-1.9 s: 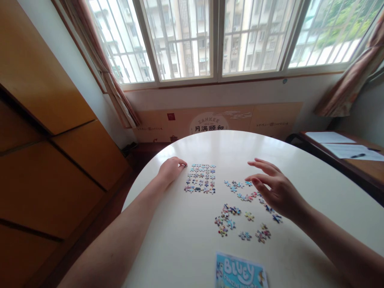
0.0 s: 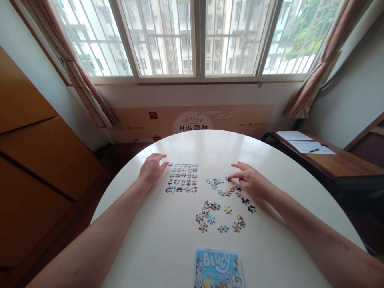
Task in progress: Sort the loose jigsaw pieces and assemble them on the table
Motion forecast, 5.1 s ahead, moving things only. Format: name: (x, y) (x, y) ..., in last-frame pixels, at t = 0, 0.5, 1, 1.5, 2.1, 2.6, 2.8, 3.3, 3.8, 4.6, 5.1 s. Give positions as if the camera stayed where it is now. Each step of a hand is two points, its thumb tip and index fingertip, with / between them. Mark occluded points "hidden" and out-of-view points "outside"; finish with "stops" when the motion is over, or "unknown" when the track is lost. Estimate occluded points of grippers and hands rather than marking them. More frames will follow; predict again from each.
sky-blue jigsaw piece: (227, 178) (225, 176) (229, 175) (229, 175) (229, 175) (229, 175) (229, 175) (229, 175) (226, 169) (229, 157) (229, 157)
left hand: (167, 162)/(166, 157) (191, 171)/(193, 167) (189, 168)/(192, 164) (203, 183)/(206, 177) (219, 212)/(215, 209) (236, 215)/(239, 213) (229, 198)/(234, 199) (226, 196)/(225, 184) (229, 205)/(228, 193) (223, 193)/(219, 184) (218, 187)/(211, 182)
right hand: (239, 178)/(228, 179) (231, 179)/(223, 178) (235, 175)/(228, 174) (233, 175)/(228, 170) (234, 170)/(229, 169) (235, 164)/(230, 164) (237, 165)/(231, 163) (240, 171)/(229, 172) (234, 173)/(225, 170) (232, 158)/(228, 158) (234, 158)/(228, 157)

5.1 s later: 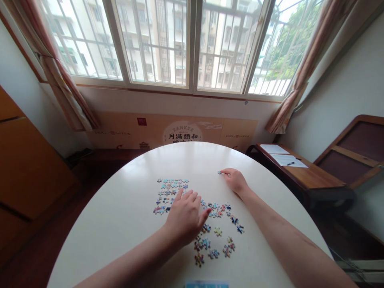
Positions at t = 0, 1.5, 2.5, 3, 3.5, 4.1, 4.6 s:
light blue jigsaw piece: hidden (212, 191) (223, 171) stops
blue patterned jigsaw piece: hidden hidden hidden hidden hidden (212, 204) (211, 194)
left hand: (211, 209)/(204, 202) (209, 220)/(204, 217) (207, 218)/(203, 217) (207, 219)/(203, 217) (208, 219)/(204, 216) (206, 217)/(201, 219) (206, 218)/(201, 217)
right hand: (225, 174)/(219, 173) (216, 192)/(212, 192) (226, 173)/(222, 172) (225, 174)/(222, 173) (226, 173)/(222, 171) (213, 197)/(212, 198) (212, 194)/(211, 194)

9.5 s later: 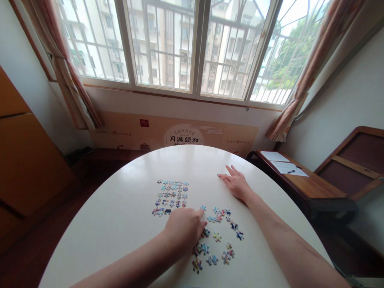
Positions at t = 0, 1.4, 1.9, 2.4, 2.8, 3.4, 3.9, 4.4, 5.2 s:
pale blue jigsaw piece: (203, 208) (227, 187) (232, 177) stops
blue and white jigsaw piece: (217, 210) (217, 210) (217, 210) (217, 210) (217, 210) (217, 210) (217, 210) (225, 196) (238, 177)
left hand: (204, 222)/(200, 220) (206, 223)/(199, 225) (215, 230)/(213, 225) (216, 226)/(219, 225) (217, 227)/(220, 226) (215, 230)/(200, 238) (216, 235)/(201, 240) stops
right hand: (224, 178)/(219, 176) (231, 188)/(226, 189) (235, 177)/(232, 177) (233, 176)/(229, 176) (233, 176)/(229, 176) (219, 199)/(220, 197) (219, 205)/(221, 202) (229, 196)/(229, 196) (240, 178)/(238, 177)

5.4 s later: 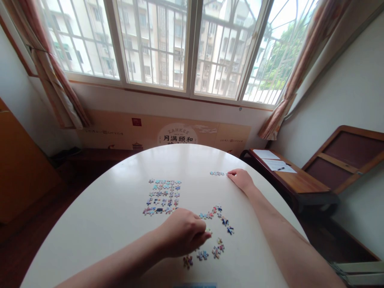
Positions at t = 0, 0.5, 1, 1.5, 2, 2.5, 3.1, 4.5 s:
left hand: (206, 234)/(192, 239) (206, 233)/(192, 239) (206, 235)/(193, 240) (206, 235)/(193, 240) (206, 236)/(193, 242) (206, 236)/(192, 241) (206, 237)/(192, 241) (202, 220)/(192, 228)
right hand: (229, 175)/(228, 175) (228, 174)/(227, 174) (225, 174)/(223, 174) (224, 174)/(220, 172) (222, 176)/(217, 175) (226, 174)/(223, 174) (230, 172)/(227, 172) (225, 175)/(221, 175)

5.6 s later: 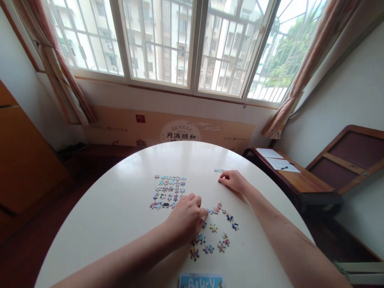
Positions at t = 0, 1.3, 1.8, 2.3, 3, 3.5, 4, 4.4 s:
light turquoise jigsaw piece: (207, 211) (207, 211) (207, 211) (207, 211) (207, 211) (203, 207) (221, 186) (220, 186)
left hand: (201, 218)/(201, 223) (135, 169)/(134, 167) stops
right hand: (220, 180)/(221, 182) (220, 180)/(215, 178) (220, 178)/(216, 178) (221, 177)/(216, 176) (220, 178)/(216, 176) (208, 206)/(206, 203) (226, 183)/(223, 184) (221, 186)/(221, 187)

